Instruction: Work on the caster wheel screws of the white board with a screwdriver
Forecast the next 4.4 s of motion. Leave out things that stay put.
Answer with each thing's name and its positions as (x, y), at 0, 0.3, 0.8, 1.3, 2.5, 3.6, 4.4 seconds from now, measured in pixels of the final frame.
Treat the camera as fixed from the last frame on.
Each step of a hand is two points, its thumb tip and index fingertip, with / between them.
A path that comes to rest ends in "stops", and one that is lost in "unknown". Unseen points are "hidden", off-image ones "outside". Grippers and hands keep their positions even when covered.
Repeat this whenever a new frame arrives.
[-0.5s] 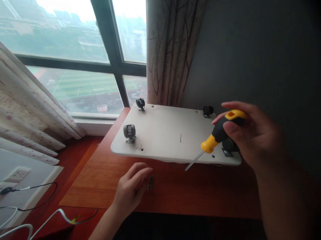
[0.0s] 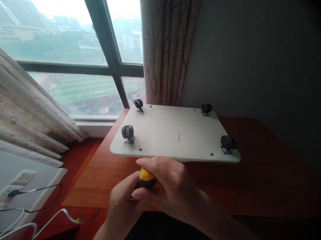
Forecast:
yellow and black screwdriver: (146, 179) (133, 179) (117, 180) (115, 181) hidden (110, 135) (116, 132)
long metal screw: (148, 184) (148, 184) (148, 184) (148, 184) (148, 184) (141, 149) (142, 153)
right hand: (137, 193)/(138, 163) (152, 183)/(147, 185) (149, 187)/(148, 190) (143, 181)/(141, 182) (176, 170)/(174, 155) (181, 173)/(183, 155) (181, 176)/(184, 158)

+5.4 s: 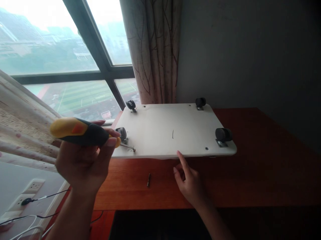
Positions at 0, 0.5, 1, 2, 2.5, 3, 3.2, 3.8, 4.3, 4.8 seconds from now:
yellow and black screwdriver: (93, 135) (93, 137) (109, 118) (104, 122) (103, 122) (104, 125) (107, 122) (100, 124) (97, 123) (102, 125)
left hand: (118, 140)/(104, 124) (118, 143)/(104, 126) (110, 114)/(116, 110) (71, 107)/(102, 109) (79, 111)/(95, 108) (72, 116)/(97, 110) (68, 109)/(99, 102) (78, 117)/(90, 107) (70, 112)/(84, 106) (72, 111)/(89, 110)
right hand: (177, 171)/(177, 153) (177, 171)/(178, 153) (177, 171)/(178, 152) (177, 170)/(178, 152) (177, 170)/(178, 152) (177, 171)/(178, 153) (178, 170)/(177, 152) (184, 172)/(183, 158) (188, 166)/(187, 151) (188, 166)/(186, 151)

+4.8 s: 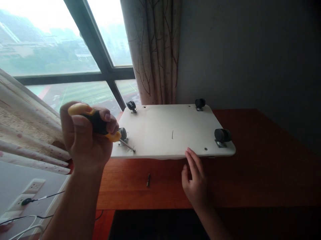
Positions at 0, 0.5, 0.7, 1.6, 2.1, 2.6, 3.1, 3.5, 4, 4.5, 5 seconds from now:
yellow and black screwdriver: (102, 125) (109, 124) (110, 120) (111, 122) (109, 122) (107, 122) (103, 122) (103, 123) (110, 122) (108, 124) (106, 123)
left hand: (72, 111)/(89, 110) (96, 121)/(105, 110) (80, 107)/(108, 100) (106, 117)/(106, 108) (99, 118)/(106, 110) (102, 119)/(103, 109) (94, 118)/(100, 110) (76, 112)/(101, 108) (87, 114)/(107, 104) (82, 114)/(109, 108) (92, 118)/(102, 109)

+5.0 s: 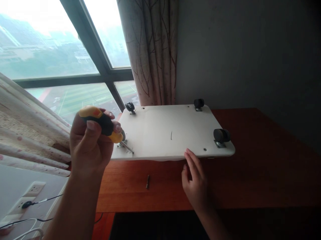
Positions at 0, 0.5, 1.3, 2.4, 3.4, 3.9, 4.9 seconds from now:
yellow and black screwdriver: (106, 126) (116, 124) (115, 123) (113, 124) (100, 109) (102, 87) (124, 82)
long metal screw: (148, 182) (148, 182) (148, 182) (148, 182) (146, 126) (146, 108) (139, 107)
left hand: (92, 121)/(101, 112) (103, 116)/(113, 109) (96, 113)/(116, 108) (99, 117)/(112, 111) (84, 93)/(95, 91) (103, 77)/(100, 71) (126, 72)/(120, 71)
right hand: (186, 166)/(184, 153) (187, 159)/(184, 153) (188, 160)/(185, 154) (188, 163)/(184, 155) (148, 183)/(150, 188) (147, 106)/(146, 106) (168, 137)/(164, 133)

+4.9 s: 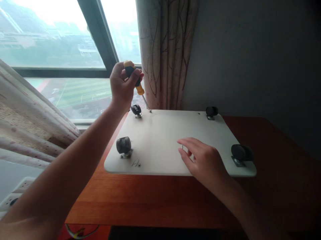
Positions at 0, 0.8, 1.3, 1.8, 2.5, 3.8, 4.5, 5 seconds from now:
yellow and black screwdriver: (136, 81) (143, 84) (145, 82) (145, 82) (144, 82) (146, 85) hidden hidden
left hand: (141, 70)/(134, 68) (148, 72)/(138, 70) (152, 73)/(143, 69) (150, 72)/(142, 65) (149, 78)/(144, 71) (148, 82)/(149, 75) unknown
right hand: (181, 148)/(176, 142) (200, 183)/(201, 168) stops

